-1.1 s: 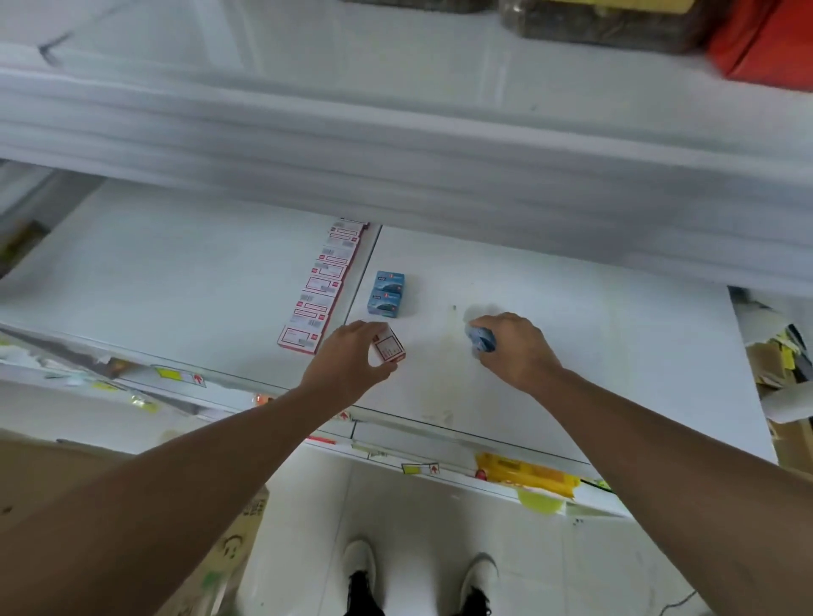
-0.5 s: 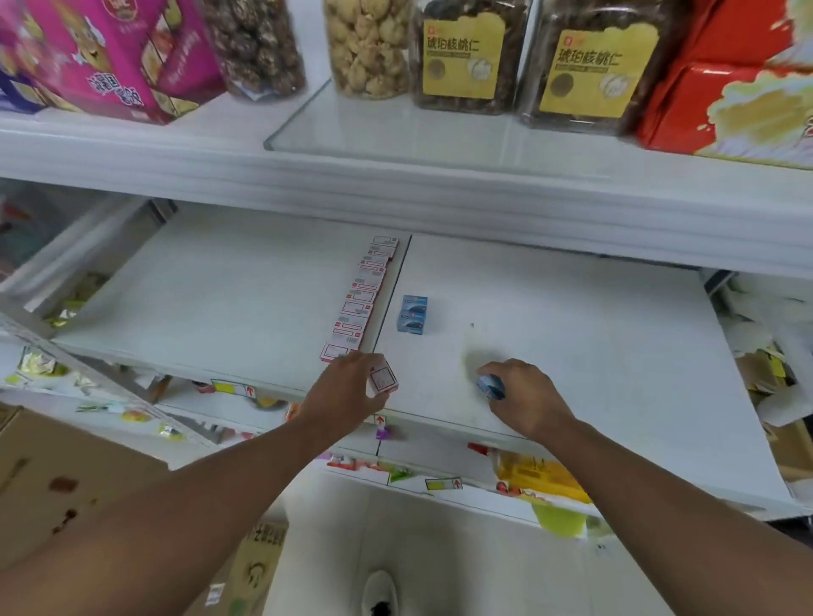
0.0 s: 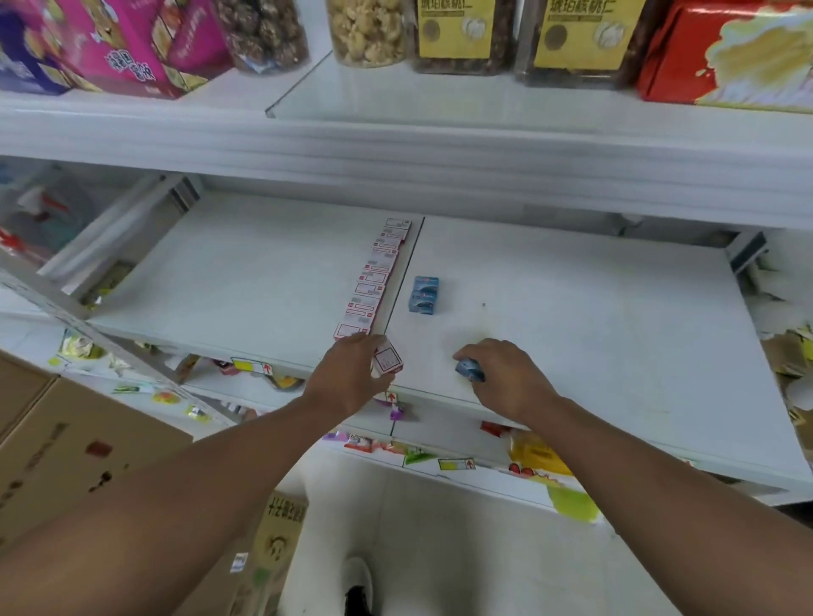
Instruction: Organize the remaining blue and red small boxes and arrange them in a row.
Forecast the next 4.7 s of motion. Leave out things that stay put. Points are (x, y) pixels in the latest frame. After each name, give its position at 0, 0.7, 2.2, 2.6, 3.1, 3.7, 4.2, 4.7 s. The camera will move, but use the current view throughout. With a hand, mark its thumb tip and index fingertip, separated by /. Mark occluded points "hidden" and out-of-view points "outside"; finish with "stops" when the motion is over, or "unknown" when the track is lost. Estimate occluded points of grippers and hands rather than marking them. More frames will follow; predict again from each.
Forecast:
small red and white box: (387, 359) (397, 339) (413, 315) (413, 315) (413, 315) (414, 313) (418, 308) (420, 301)
small blue box: (469, 370) (437, 368) (417, 348) (403, 343) (405, 340) (410, 330) (415, 322) (417, 316)
left hand: (395, 372)/(384, 335) (400, 349)/(398, 316) (378, 334)/(376, 311) (365, 342)/(368, 322) (376, 305)/(372, 297) (390, 304)/(397, 292) (395, 290)/(404, 284) (398, 281)/(416, 282)
right hand: (484, 383)/(458, 360) (449, 383)/(428, 374) (427, 359)/(410, 340) (411, 355)/(402, 332) (431, 340)/(448, 335) (425, 311)/(422, 306) (430, 302)/(420, 299) (428, 296)/(421, 291)

